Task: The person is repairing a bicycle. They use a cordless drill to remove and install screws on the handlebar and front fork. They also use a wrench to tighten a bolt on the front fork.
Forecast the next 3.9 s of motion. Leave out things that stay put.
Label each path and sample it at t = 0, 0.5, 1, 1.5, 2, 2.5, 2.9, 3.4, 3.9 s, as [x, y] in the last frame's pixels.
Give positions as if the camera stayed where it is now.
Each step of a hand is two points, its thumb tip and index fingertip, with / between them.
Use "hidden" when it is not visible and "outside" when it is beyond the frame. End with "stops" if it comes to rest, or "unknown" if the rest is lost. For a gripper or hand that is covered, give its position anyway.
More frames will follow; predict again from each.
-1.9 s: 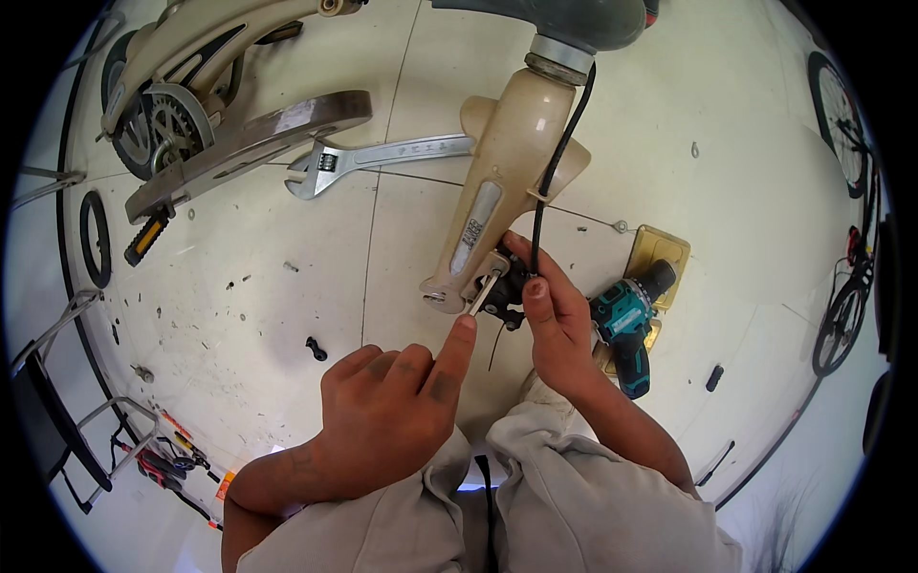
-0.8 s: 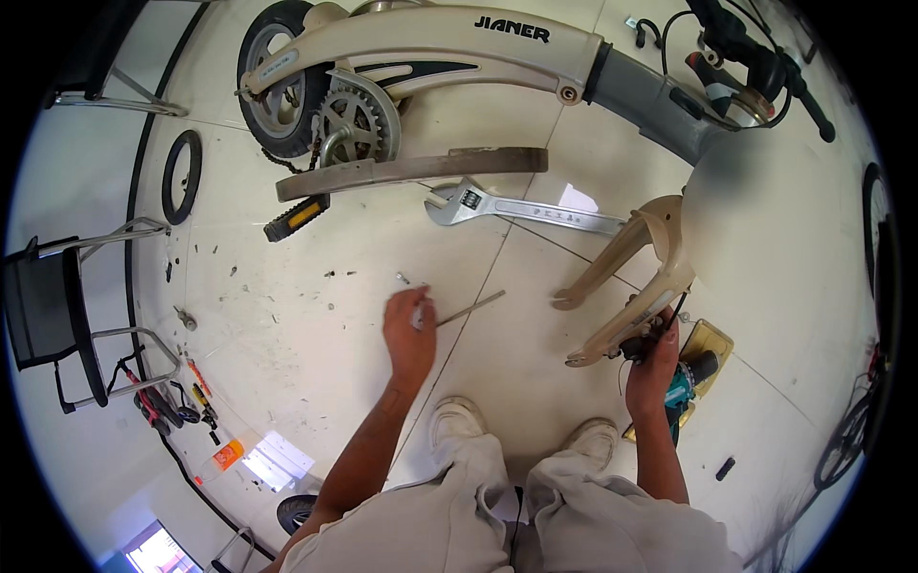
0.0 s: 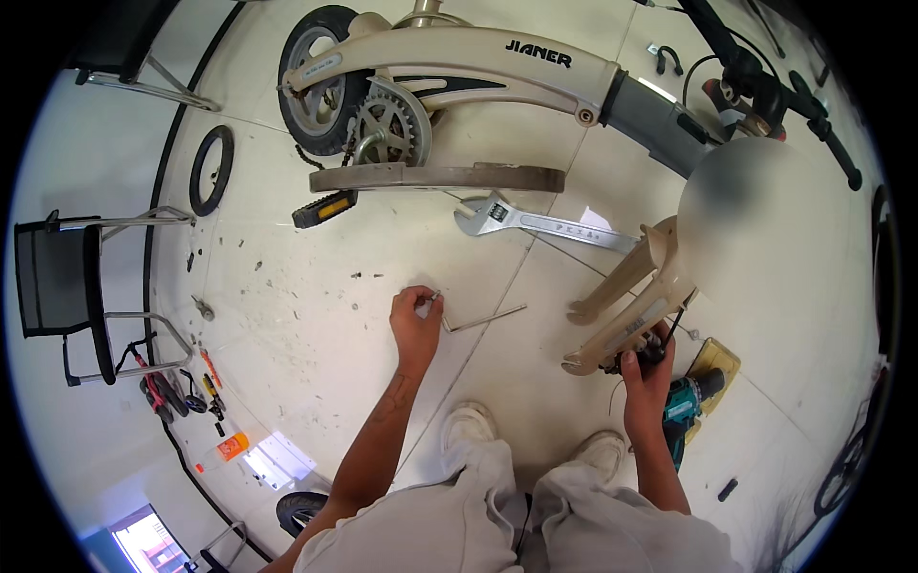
black screwdriver bit holder: hidden [188, 263] [188, 263] [188, 263] [188, 263] [188, 263] [188, 263] [198, 259] [210, 278]
beige children's bicycle: [595, 100] [481, 88] [479, 70] [463, 66] [466, 66] [475, 102] [569, 119] stops
black brake caliper: [645, 352] [617, 347] [586, 355] [587, 366] [594, 365] [614, 356] hidden hidden hidden
small silver bolt: [433, 297] [447, 301] [461, 305] [460, 307] [459, 303] [453, 309] stops
left hand: [439, 299]/[431, 295] [456, 300]/[453, 290] [471, 303]/[468, 294] [469, 306]/[469, 296] [468, 305]/[464, 292] [306, 312]/[302, 304] [224, 295]/[217, 290] [211, 263]/[202, 258] [225, 275]/[223, 274]
right hand: [627, 352]/[653, 319] [606, 358]/[636, 313] [583, 372]/[616, 317] [582, 373]/[608, 327] [588, 370]/[611, 328] [615, 351]/[626, 320] [623, 335]/[631, 308] [605, 330]/[617, 305] [647, 357]/[655, 328]

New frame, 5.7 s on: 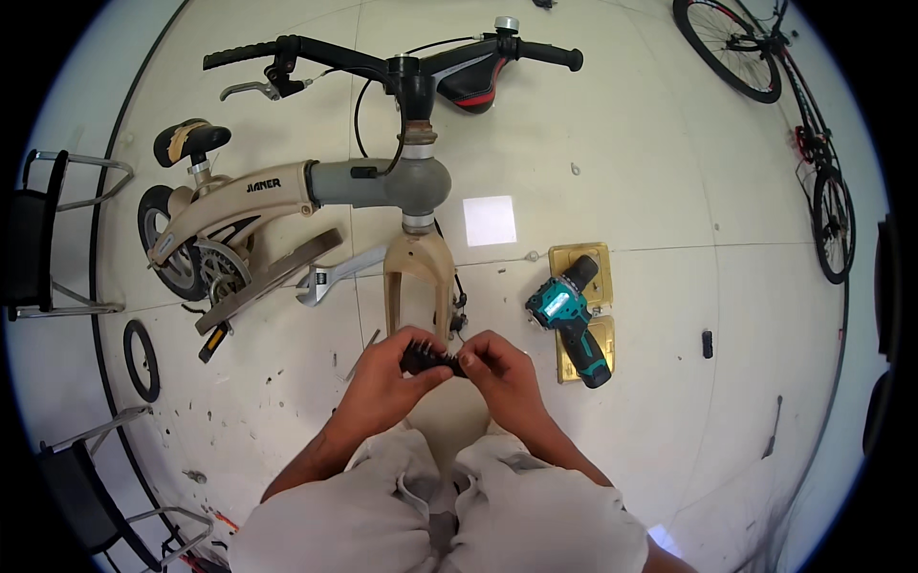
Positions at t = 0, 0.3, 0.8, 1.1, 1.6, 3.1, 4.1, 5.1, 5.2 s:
black screwdriver bit holder: [432, 360] [430, 353] [411, 344] [412, 355] [455, 413] [451, 394] [451, 394] [457, 400] [451, 397]
steel screwdriver bit: hidden hidden [442, 342] [465, 330] [469, 329] [449, 354] [461, 360] [470, 390] [469, 389]
left hand: [443, 369]/[433, 353] [437, 370]/[430, 344] [419, 364]/[413, 350] [420, 378]/[418, 365] [450, 428]/[458, 415] [434, 364]/[432, 349] [442, 359]/[439, 346] [440, 409]/[447, 393] [435, 406]/[443, 388]
right hand: [457, 358]/[457, 357] [455, 367]/[453, 356] [463, 334]/[459, 342] [474, 329]/[468, 330] [472, 338]/[483, 315] [455, 366]/[460, 356] [465, 363]/[474, 354] [477, 393]/[478, 378] [476, 396]/[473, 379]

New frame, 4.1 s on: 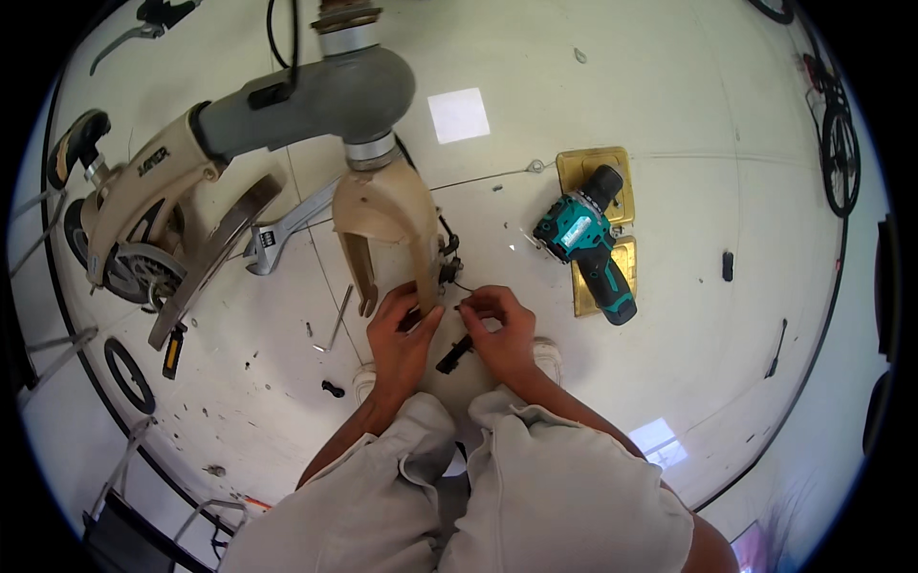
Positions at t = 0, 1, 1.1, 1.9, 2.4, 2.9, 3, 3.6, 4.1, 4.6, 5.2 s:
black screwdriver bit holder: [456, 354] [466, 370] [458, 370] [448, 369] [445, 368] [438, 350] [433, 346] [442, 346] [439, 348] [462, 330] [463, 290]
steel screwdriver bit: [460, 307] [483, 361] [482, 366] [452, 358] [451, 360] hidden hidden hidden hidden hidden hidden
left hand: [438, 311]/[431, 294] [447, 384]/[453, 366] [442, 384]/[447, 365] [423, 370]/[428, 334] [426, 366]/[426, 333] [418, 354]/[414, 324] [422, 355]/[414, 323] [442, 359]/[435, 330] [434, 358]/[430, 330] [436, 349]/[425, 321] [439, 306]/[428, 284]
right hand: [466, 309]/[475, 297] [492, 365]/[491, 345] [492, 372]/[486, 353] [463, 356]/[464, 341] [463, 360]/[463, 347] [461, 352]/[456, 334] [460, 356]/[453, 339] [464, 345]/[465, 340] [472, 327]/[455, 332] [471, 335]/[469, 315] [464, 297]/[466, 281]

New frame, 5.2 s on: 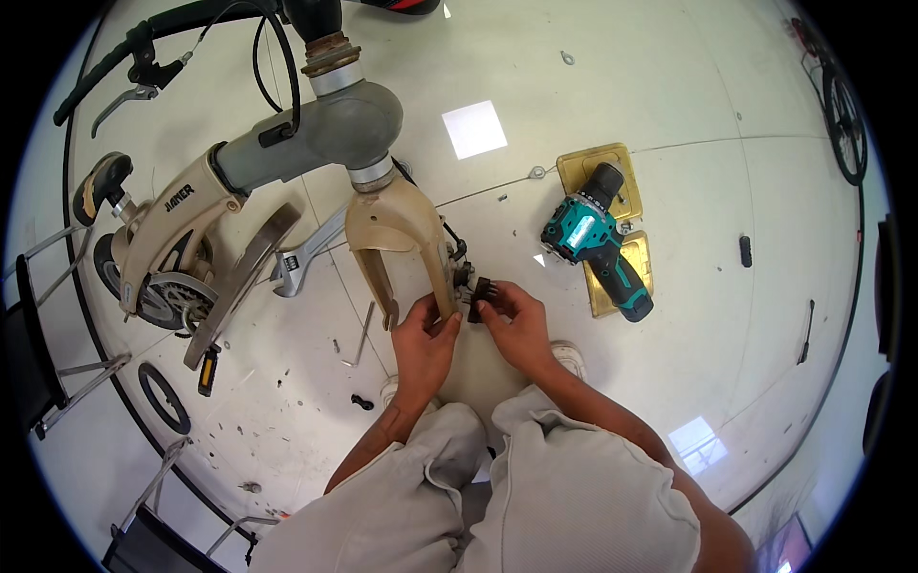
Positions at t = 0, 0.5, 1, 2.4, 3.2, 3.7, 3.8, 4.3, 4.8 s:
black screwdriver bit holder: [480, 299] [477, 302] [474, 302] [469, 314] [477, 310] [477, 317] [477, 316] [494, 315] [466, 340]
left hand: [457, 316]/[445, 296] [457, 317]/[445, 295] [458, 318]/[448, 300] [445, 333]/[441, 317] [449, 328]/[448, 319] [453, 328]/[452, 318] [453, 328]/[454, 318] [458, 320]/[452, 299] [462, 360]/[456, 355]
right hand: [481, 306]/[482, 290] [478, 308]/[478, 291] [475, 309]/[475, 294] [479, 319]/[472, 314] [480, 320]/[476, 315] [483, 317]/[475, 313] [484, 316]/[476, 313] [498, 314]/[489, 310] [474, 354]/[469, 342]

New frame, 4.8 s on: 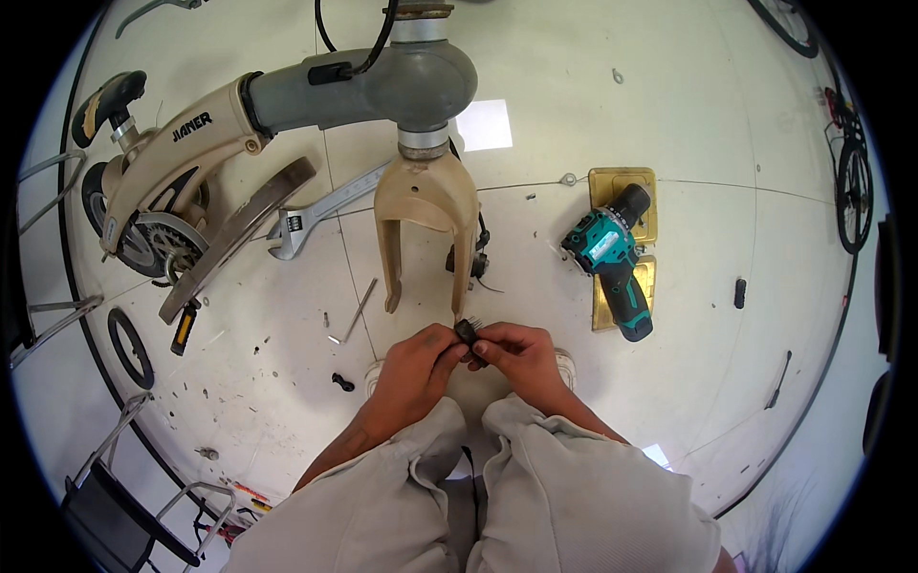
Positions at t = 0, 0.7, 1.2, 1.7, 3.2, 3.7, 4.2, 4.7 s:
black screwdriver bit holder: [466, 334] [474, 326] [481, 330] [482, 333] [490, 347] stops
steel screwdriver bit: hidden hidden hidden hidden [481, 329] [472, 296] [476, 293] [514, 289]
left hand: [466, 354]/[459, 347] [468, 342]/[469, 345] [480, 345]/[484, 346] [485, 346]/[487, 348] [474, 339]/[475, 324] [463, 321]/[456, 285] [463, 321]/[457, 287] [461, 316]/[450, 285]
right hand: [477, 349]/[472, 336] [491, 334]/[490, 305] [496, 336]/[496, 307] [501, 336]/[495, 306] [488, 335]/[483, 320] [482, 300]/[480, 290] [485, 298]/[481, 287] [511, 302]/[509, 292]

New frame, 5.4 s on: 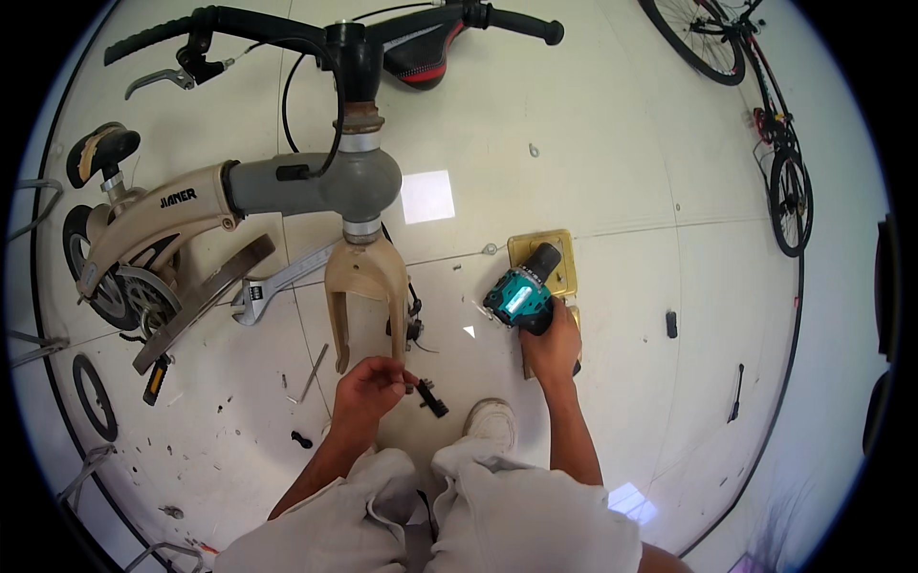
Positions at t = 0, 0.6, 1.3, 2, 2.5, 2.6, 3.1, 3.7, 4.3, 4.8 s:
teal cordless drill: [526, 297] [459, 371] [390, 411] [398, 437] [379, 461] [378, 461] [389, 452] [387, 452] [388, 442] [393, 445]
steel screwdriver bit: [396, 382] [350, 383] hidden hidden [382, 383] [363, 381] [354, 389] [347, 387] [323, 373] [324, 381]
left hand: [400, 391]/[399, 370] [332, 377]/[350, 373] [319, 370]/[351, 398] [355, 379]/[385, 383] [390, 412]/[403, 408] [374, 404]/[389, 409] [377, 433]/[393, 418] [377, 431]/[386, 417] [345, 404]/[369, 393] [371, 411]/[373, 404]
right hand: [530, 329]/[554, 299] [461, 394]/[473, 349] [425, 437]/[416, 391] [420, 481]/[401, 433] [420, 497]/[395, 448] [424, 487]/[399, 437] [427, 443]/[404, 413] [426, 443]/[399, 410] [416, 422]/[398, 387] [414, 425]/[396, 381]

